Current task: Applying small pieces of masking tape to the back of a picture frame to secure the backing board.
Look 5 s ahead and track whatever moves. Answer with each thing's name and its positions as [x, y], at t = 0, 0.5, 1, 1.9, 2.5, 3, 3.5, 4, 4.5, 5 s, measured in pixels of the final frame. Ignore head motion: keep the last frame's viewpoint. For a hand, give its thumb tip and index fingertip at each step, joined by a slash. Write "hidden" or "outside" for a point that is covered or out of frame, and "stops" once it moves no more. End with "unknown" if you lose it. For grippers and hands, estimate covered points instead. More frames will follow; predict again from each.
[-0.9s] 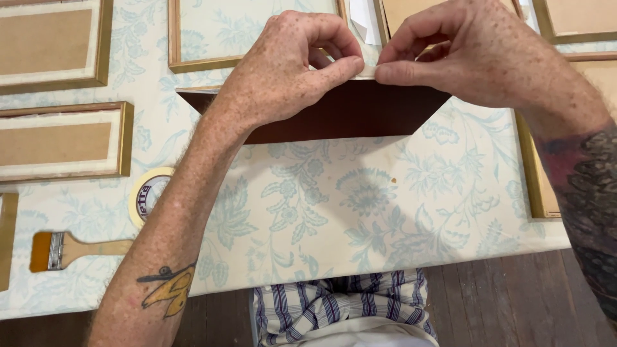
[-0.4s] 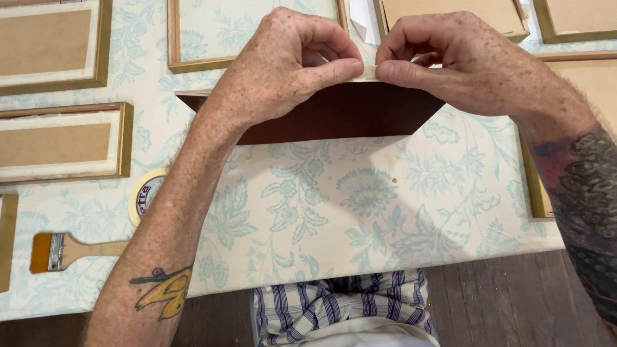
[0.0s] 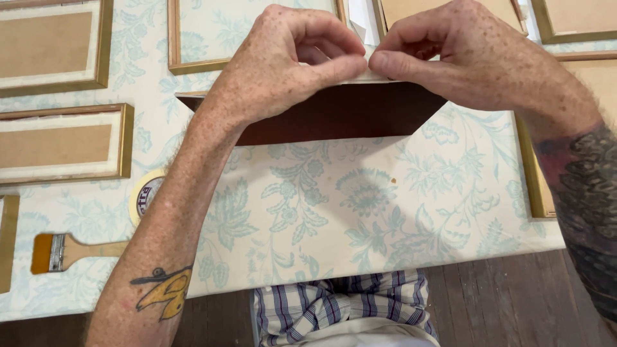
brown backing board with taped edges: [323, 112] [321, 111] [323, 108] [324, 108] [324, 108] [322, 111] [320, 123] [326, 133] [329, 184] [330, 181]
small strip of masking tape: [367, 73] [365, 70] [365, 64] [376, 67] [375, 68] [373, 69] [373, 88] [374, 110] hidden hidden
left hand: [369, 70]/[364, 60] [360, 65]/[363, 56] [373, 74]/[369, 61] [373, 62]/[367, 67] [371, 61]/[365, 67] [368, 65]/[362, 69] [369, 83]/[363, 88] [370, 106]/[366, 110] [352, 236]/[359, 234] [359, 235]/[356, 231]
right hand: [373, 61]/[381, 81] [373, 64]/[374, 73] [377, 63]/[380, 70] [381, 65]/[388, 68] [383, 61]/[396, 70] [380, 62]/[388, 70] [378, 80]/[388, 89] [381, 109]/[388, 112] [370, 239]/[371, 225] [366, 231]/[372, 229]

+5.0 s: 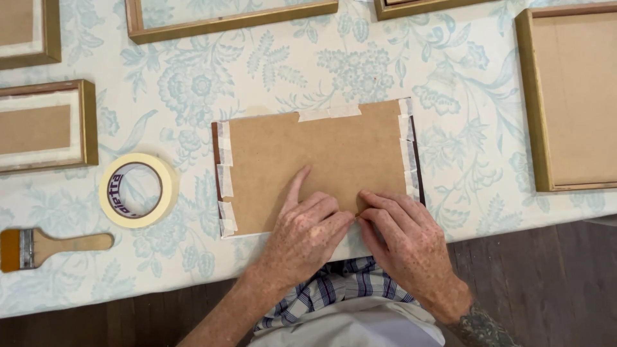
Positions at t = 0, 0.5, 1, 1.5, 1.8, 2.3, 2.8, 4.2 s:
brown backing board with taped edges: [317, 166] [316, 165] [315, 165] [315, 166] [314, 163] [315, 164] [313, 165] [318, 196]
small strip of masking tape: hidden hidden hidden [352, 218] [343, 217] [347, 217] [348, 218] [345, 246]
left hand: [351, 222]/[348, 218] [351, 217]/[347, 211] [345, 217]/[347, 207] [346, 217]/[326, 202] [334, 214]/[322, 203] [339, 224]/[323, 206] [336, 217]/[324, 203] [323, 250]/[330, 246]
right hand: [358, 219]/[364, 217] [359, 214]/[368, 219] [360, 218]/[367, 214] [367, 205]/[375, 210] [365, 208]/[379, 213] [365, 215]/[383, 211] [364, 215]/[375, 208] [373, 156]/[366, 126]

